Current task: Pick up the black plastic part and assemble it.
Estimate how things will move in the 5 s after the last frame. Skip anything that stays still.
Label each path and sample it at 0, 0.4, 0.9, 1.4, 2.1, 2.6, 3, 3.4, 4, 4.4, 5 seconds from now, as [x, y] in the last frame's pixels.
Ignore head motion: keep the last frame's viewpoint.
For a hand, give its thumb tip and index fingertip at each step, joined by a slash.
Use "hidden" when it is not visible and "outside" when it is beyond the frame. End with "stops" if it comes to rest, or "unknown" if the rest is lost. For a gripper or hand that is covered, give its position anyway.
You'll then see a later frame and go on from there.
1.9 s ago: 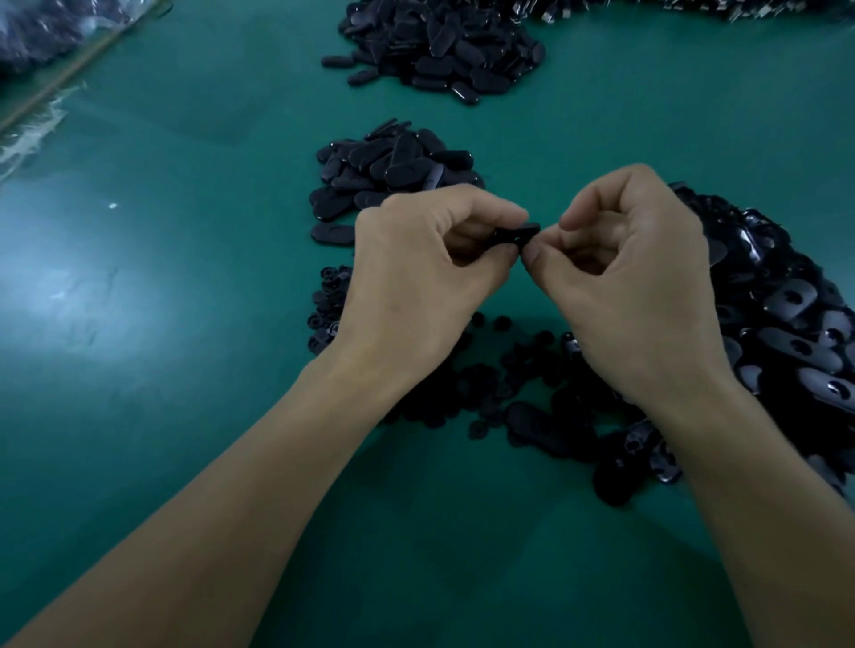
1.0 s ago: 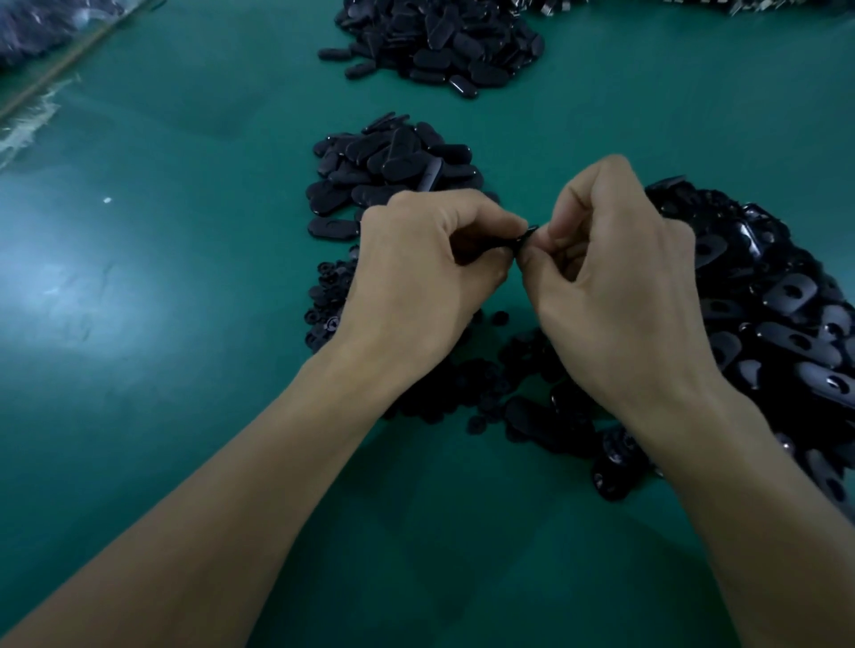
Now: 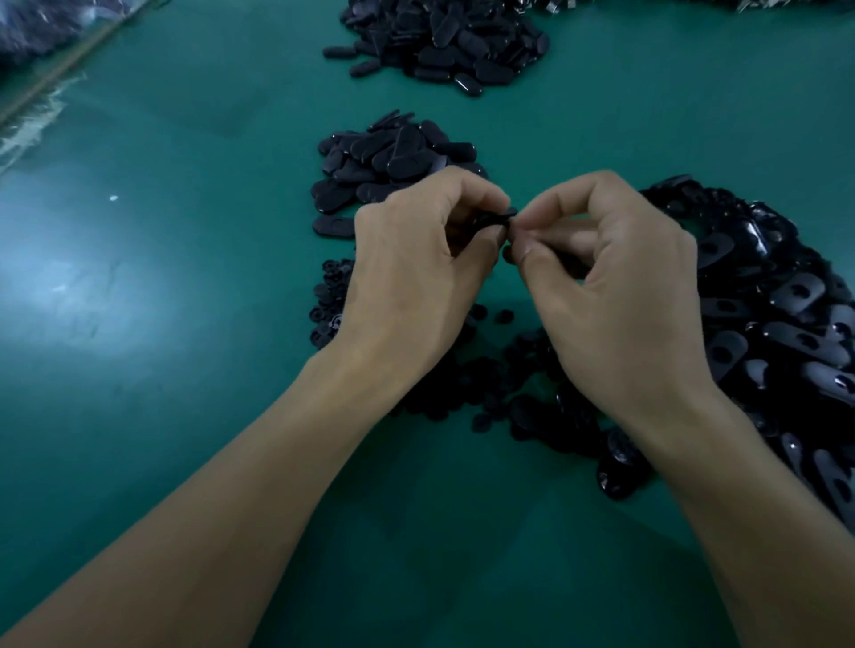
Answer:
black oval plastic shell with hole: [490, 219] [515, 219] [516, 225] [513, 225] [504, 211] [513, 217] [510, 220] [505, 223] [506, 216] [501, 216] [513, 206]
left hand: [492, 230]/[504, 208] [510, 239]/[509, 205] [510, 245]/[513, 207] [512, 247]/[510, 214] [499, 229]/[502, 205] [510, 238]/[524, 205] [511, 240]/[519, 211] [502, 243]/[517, 210] [507, 229]/[521, 199] [501, 232]/[513, 198] [510, 234]/[511, 198]
right hand: [522, 231]/[522, 220] [532, 218]/[527, 196] [525, 232]/[531, 219] [525, 233]/[532, 225] [517, 228]/[512, 209] [532, 213]/[530, 206] [533, 215]/[519, 211] [526, 217]/[514, 220] [516, 212]/[521, 210] [519, 214]/[513, 202] [529, 200]/[524, 195]

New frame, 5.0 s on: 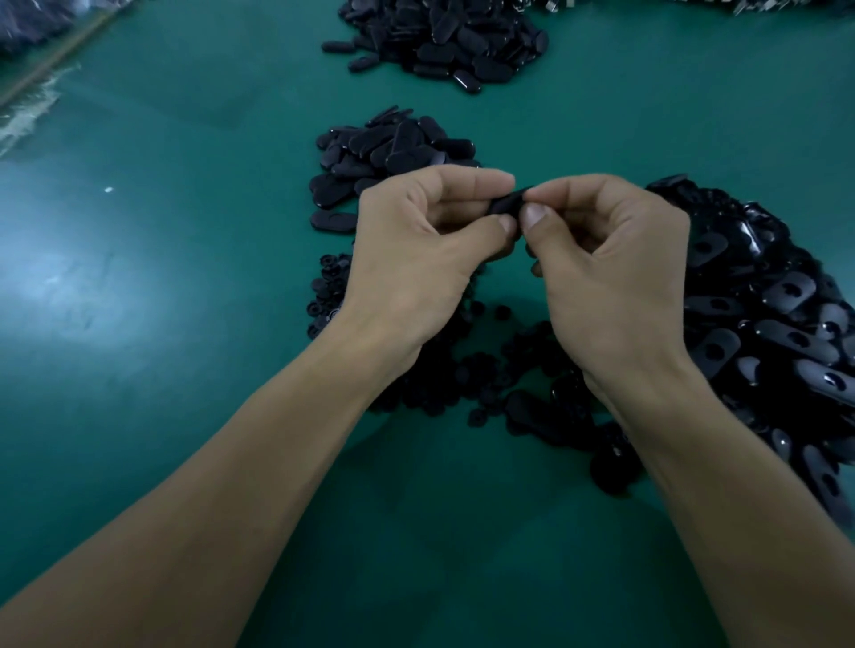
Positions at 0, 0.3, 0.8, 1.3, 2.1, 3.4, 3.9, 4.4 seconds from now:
black oval plastic shell with hole: [512, 203] [519, 196] [513, 208] [511, 202] [500, 182] [515, 230] [506, 237] [504, 225]
left hand: [508, 231]/[509, 195] [510, 224]/[507, 188] [516, 232]/[520, 195] [502, 222]/[503, 190] [489, 203]/[485, 175] [503, 240]/[522, 210] [500, 249]/[514, 222] [503, 244]/[508, 212]
right hand: [527, 197]/[523, 192] [542, 188]/[540, 183] [530, 201]/[520, 190] [530, 201]/[525, 199] [540, 207]/[539, 189] [533, 235]/[567, 217] [527, 236]/[568, 242] [518, 226]/[508, 199]

